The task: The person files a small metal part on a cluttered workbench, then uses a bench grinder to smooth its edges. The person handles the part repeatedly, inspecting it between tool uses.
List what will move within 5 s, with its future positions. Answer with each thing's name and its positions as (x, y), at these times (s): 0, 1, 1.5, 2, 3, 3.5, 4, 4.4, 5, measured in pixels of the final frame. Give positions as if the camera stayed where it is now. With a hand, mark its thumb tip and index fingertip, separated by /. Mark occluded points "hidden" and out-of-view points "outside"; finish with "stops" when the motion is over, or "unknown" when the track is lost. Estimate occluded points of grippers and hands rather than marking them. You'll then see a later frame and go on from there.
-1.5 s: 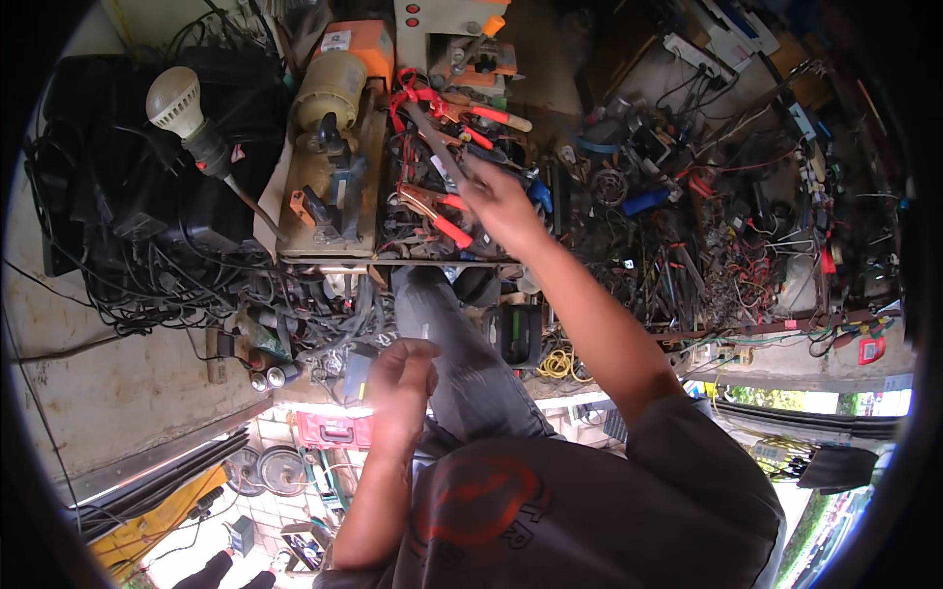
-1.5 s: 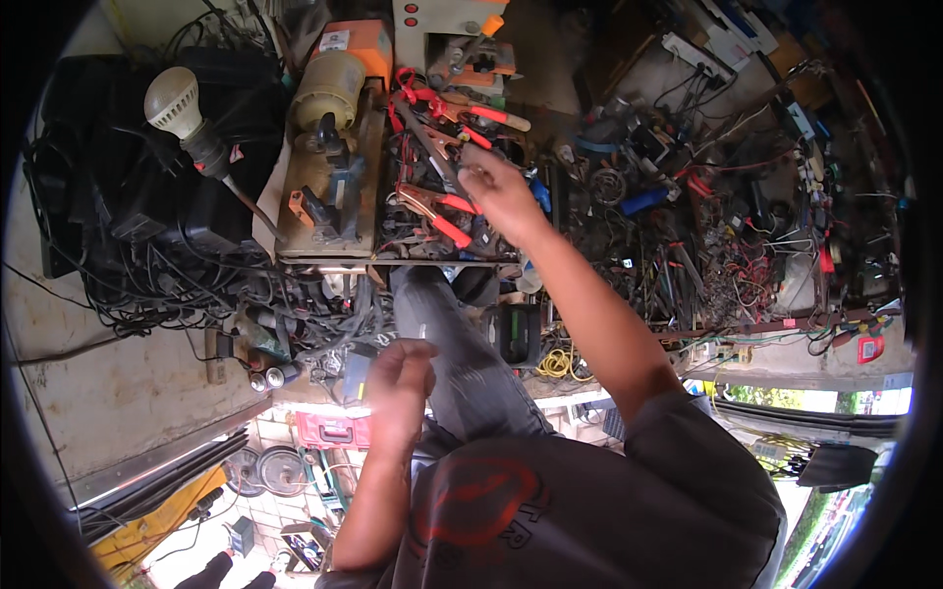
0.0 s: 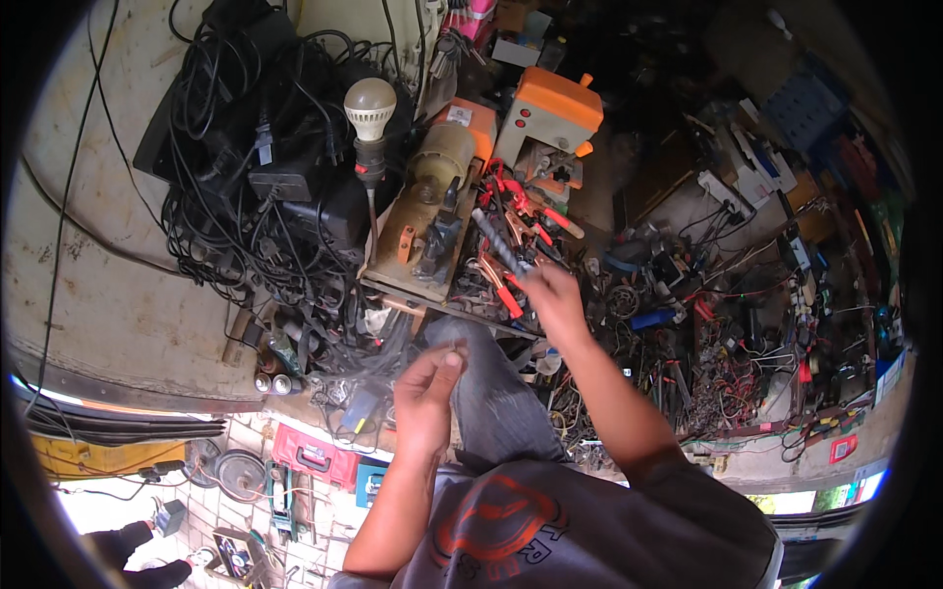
flat metal hand file: (500, 246) (460, 416) (463, 348) (464, 367) (465, 404) (454, 403) (453, 413) (453, 421) (451, 413)
small silver key-like metal part: (458, 346) (431, 422) (443, 434) (448, 432) (442, 416) (440, 416) (442, 420) stops
left hand: (454, 357)/(463, 352) (428, 436)/(441, 423) (441, 444)/(452, 451) (444, 447)/(458, 452) (437, 428)/(463, 441) (437, 429)/(460, 444) (441, 432)/(453, 450) (437, 439)/(453, 457) (436, 438)/(454, 461)
right hand: (522, 282)/(521, 285) (474, 427)/(470, 404) (457, 356)/(465, 342) (485, 392)/(488, 384) (473, 415)/(461, 395) (459, 416)/(454, 401) (458, 426)/(454, 409) (459, 439)/(452, 418) (458, 431)/(453, 407)

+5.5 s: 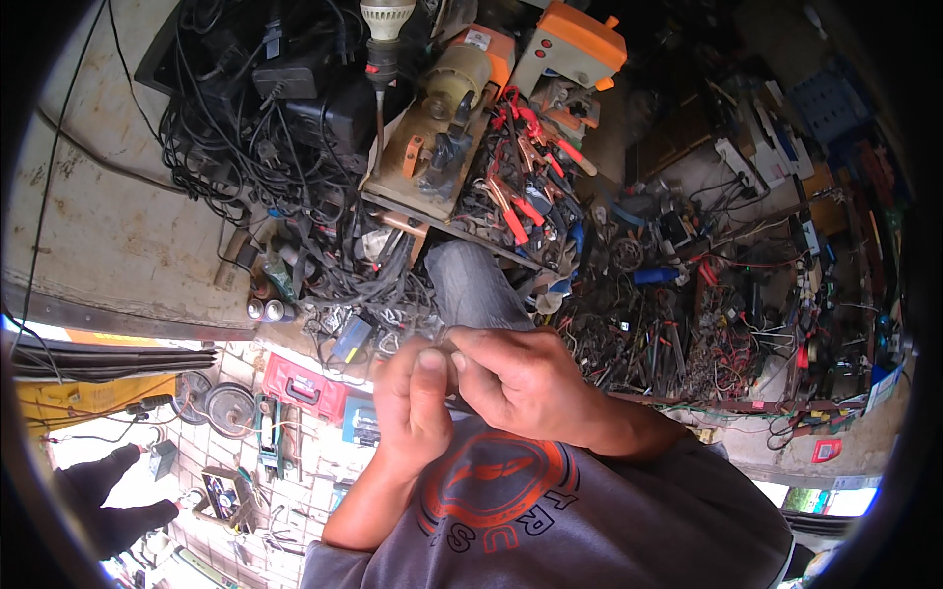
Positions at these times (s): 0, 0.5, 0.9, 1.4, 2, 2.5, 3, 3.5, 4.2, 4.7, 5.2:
flat metal hand file: (448, 343) (475, 292) (466, 288) (455, 284) (407, 318) (433, 245) (408, 314) (417, 315) (436, 338) (452, 333) (463, 289)
small silver key-like metal part: (435, 340) (425, 347) (441, 346) (413, 335) (393, 328) (431, 349) (396, 329) (406, 329) (425, 341) (436, 329) (434, 338)
left hand: (427, 352)/(443, 381) (415, 356)/(429, 394) (430, 357)/(439, 397) (409, 355)/(436, 383) (391, 345)/(415, 345) (414, 357)/(425, 358) (384, 348)/(417, 376) (397, 347)/(433, 356) (422, 358)/(436, 387) (424, 345)/(450, 373) (441, 352)/(447, 381)
right hand: (461, 363)/(458, 342) (478, 310)/(472, 289) (469, 310)/(476, 305) (466, 288)/(463, 276) (420, 340)/(418, 307) (431, 267)/(432, 239) (418, 333)/(410, 305) (426, 334)/(425, 306) (447, 358)/(443, 335) (460, 347)/(458, 332) (486, 281)/(488, 274)

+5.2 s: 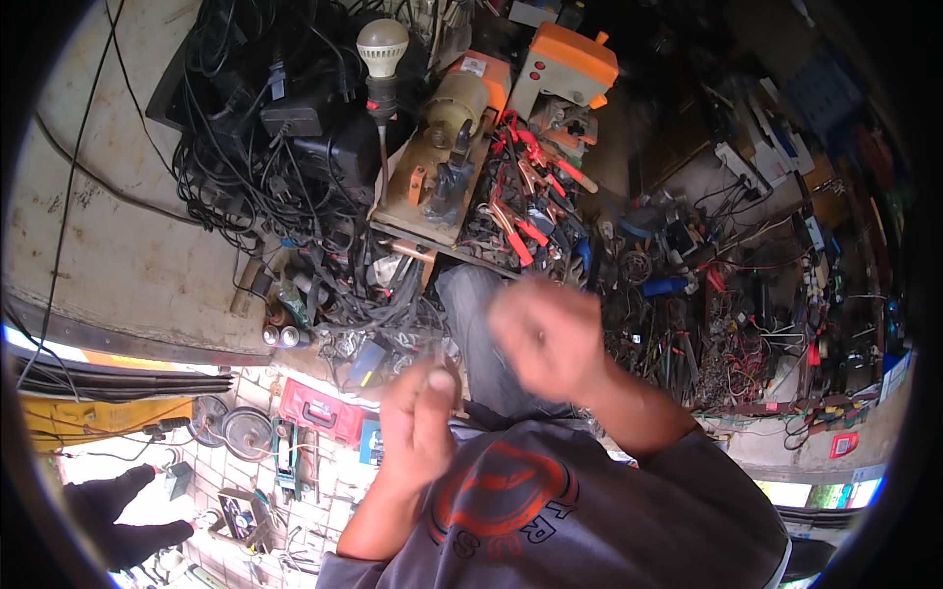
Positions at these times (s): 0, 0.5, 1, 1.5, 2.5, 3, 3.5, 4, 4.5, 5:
flat metal hand file: (466, 311) (475, 271) (461, 320) (479, 316) (511, 217) hidden hidden hidden hidden hidden
small silver key-like metal part: (441, 358) (450, 361) (451, 361) (465, 330) (417, 262) (397, 234) (418, 209) stops
left hand: (447, 371)/(454, 398) (451, 370)/(438, 386) (454, 377)/(444, 398) (465, 341)/(470, 345) (362, 492)/(393, 513) (400, 239)/(402, 248) (417, 208)/(422, 223) (415, 212)/(418, 228) stops
right hand: (486, 303)/(487, 297) (475, 311)/(478, 303) (471, 330)/(464, 318) (467, 325)/(473, 335) (511, 226)/(518, 216) (433, 174)/(448, 182) (419, 181)/(429, 179) (430, 197)/(428, 180) stops

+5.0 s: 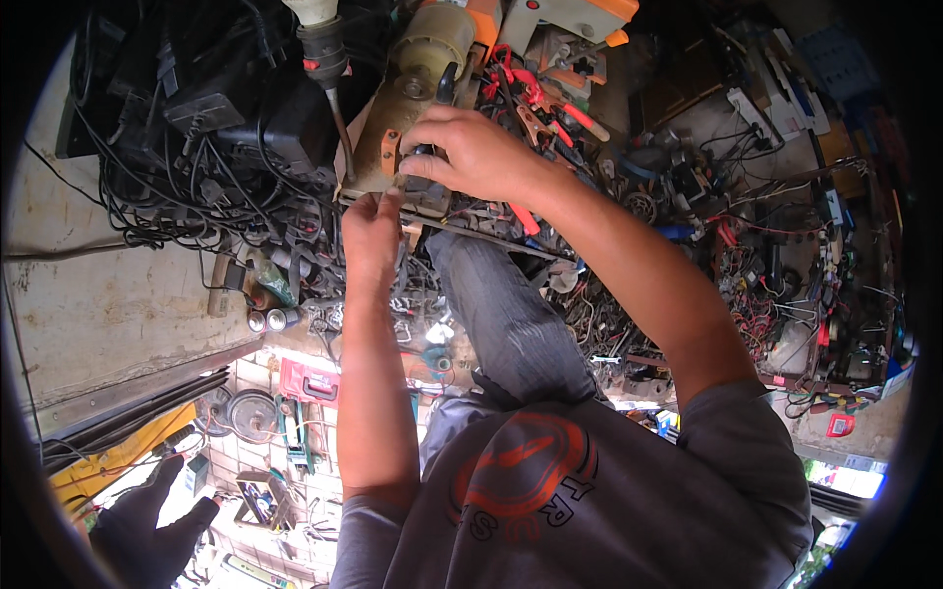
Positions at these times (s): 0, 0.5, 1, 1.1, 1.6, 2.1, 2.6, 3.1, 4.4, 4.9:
flat metal hand file: hidden hidden hidden hidden hidden hidden (540, 151) (593, 141) (587, 284) (575, 279)
small silver key-like metal part: (399, 181) (401, 177) (401, 178) (396, 183) (407, 302) (460, 338) (475, 309) (519, 320) (553, 263) (555, 265)
left hand: (395, 187)/(399, 209) (394, 186)/(401, 206) (393, 187)/(397, 209) (385, 191)/(392, 211) (397, 319)/(414, 326) (444, 338)/(460, 347) (478, 317)/(474, 314) (519, 321)/(509, 319) (551, 272)/(542, 274) (551, 271)/(545, 272)
right hand: (407, 171)/(407, 149) (414, 157)/(415, 144) (406, 129)/(417, 144) (409, 127)/(418, 152) (440, 294)/(426, 293) (470, 329)/(456, 327) (530, 171)/(535, 168) (592, 194)/(582, 194) (595, 320)/(583, 315) (582, 324)/(588, 298)

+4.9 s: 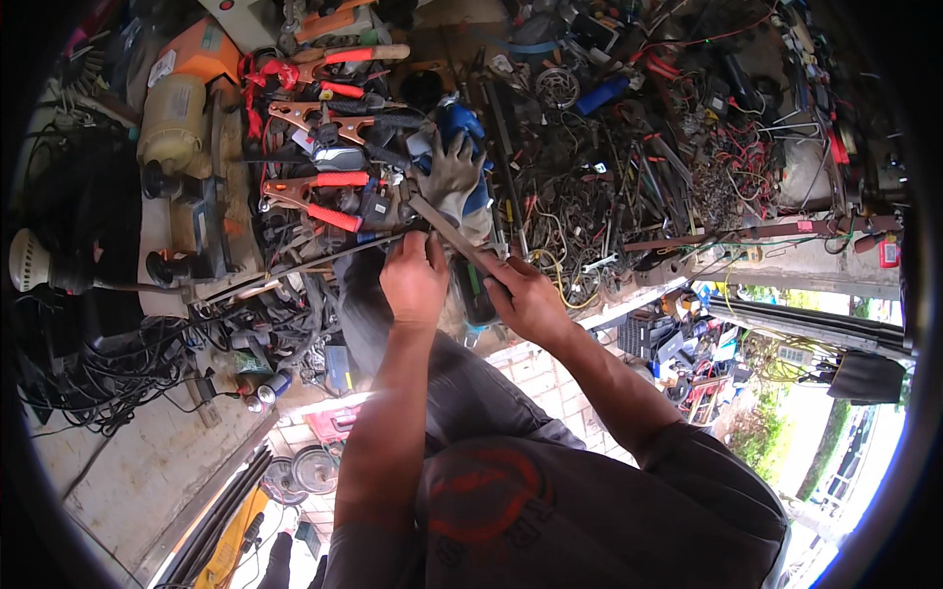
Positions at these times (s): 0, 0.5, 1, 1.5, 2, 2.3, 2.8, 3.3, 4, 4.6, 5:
flat metal hand file: (454, 237) (451, 230) (449, 228) (419, 205) (450, 234) (428, 215) (435, 221) (438, 223) (427, 217) (438, 226) (428, 216)
right hand: (492, 284)/(480, 251) (492, 283)/(476, 250) (490, 277)/(473, 247) (465, 262)/(449, 231) (474, 271)/(456, 238) (463, 261)/(446, 230) (464, 267)/(445, 232) (482, 282)/(464, 251) (462, 264)/(442, 228) (465, 261)/(444, 231) (461, 257)/(443, 223)

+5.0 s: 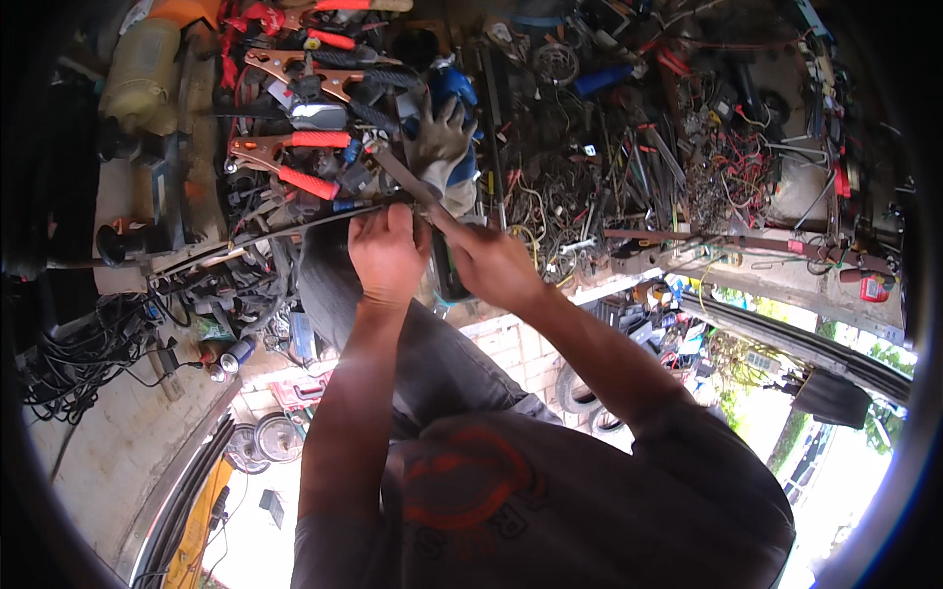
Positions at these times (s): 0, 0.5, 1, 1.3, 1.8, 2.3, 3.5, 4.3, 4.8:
flat metal hand file: (413, 186) (397, 176) (433, 208) (431, 207) (389, 177) (424, 203) (404, 175) (499, 181) (538, 203)
small silver key-like metal part: (417, 208) (415, 205) (417, 208) (415, 207) (412, 206) (414, 212) (414, 209) (427, 285) (438, 314)
left hand: (413, 214)/(405, 222) (412, 217)/(403, 222) (411, 214)/(401, 222) (411, 217)/(401, 221) (409, 217)/(400, 222) (409, 219)/(400, 225) (410, 215)/(401, 220) (406, 292)/(409, 270) (415, 320)/(404, 288)
right hand: (445, 233)/(428, 195) (456, 245)/(436, 215) (461, 243)/(435, 209) (461, 242)/(434, 206) (461, 243)/(434, 211) (452, 241)/(429, 204) (444, 234)/(425, 195) (448, 273)/(444, 231) (475, 297)/(458, 248)

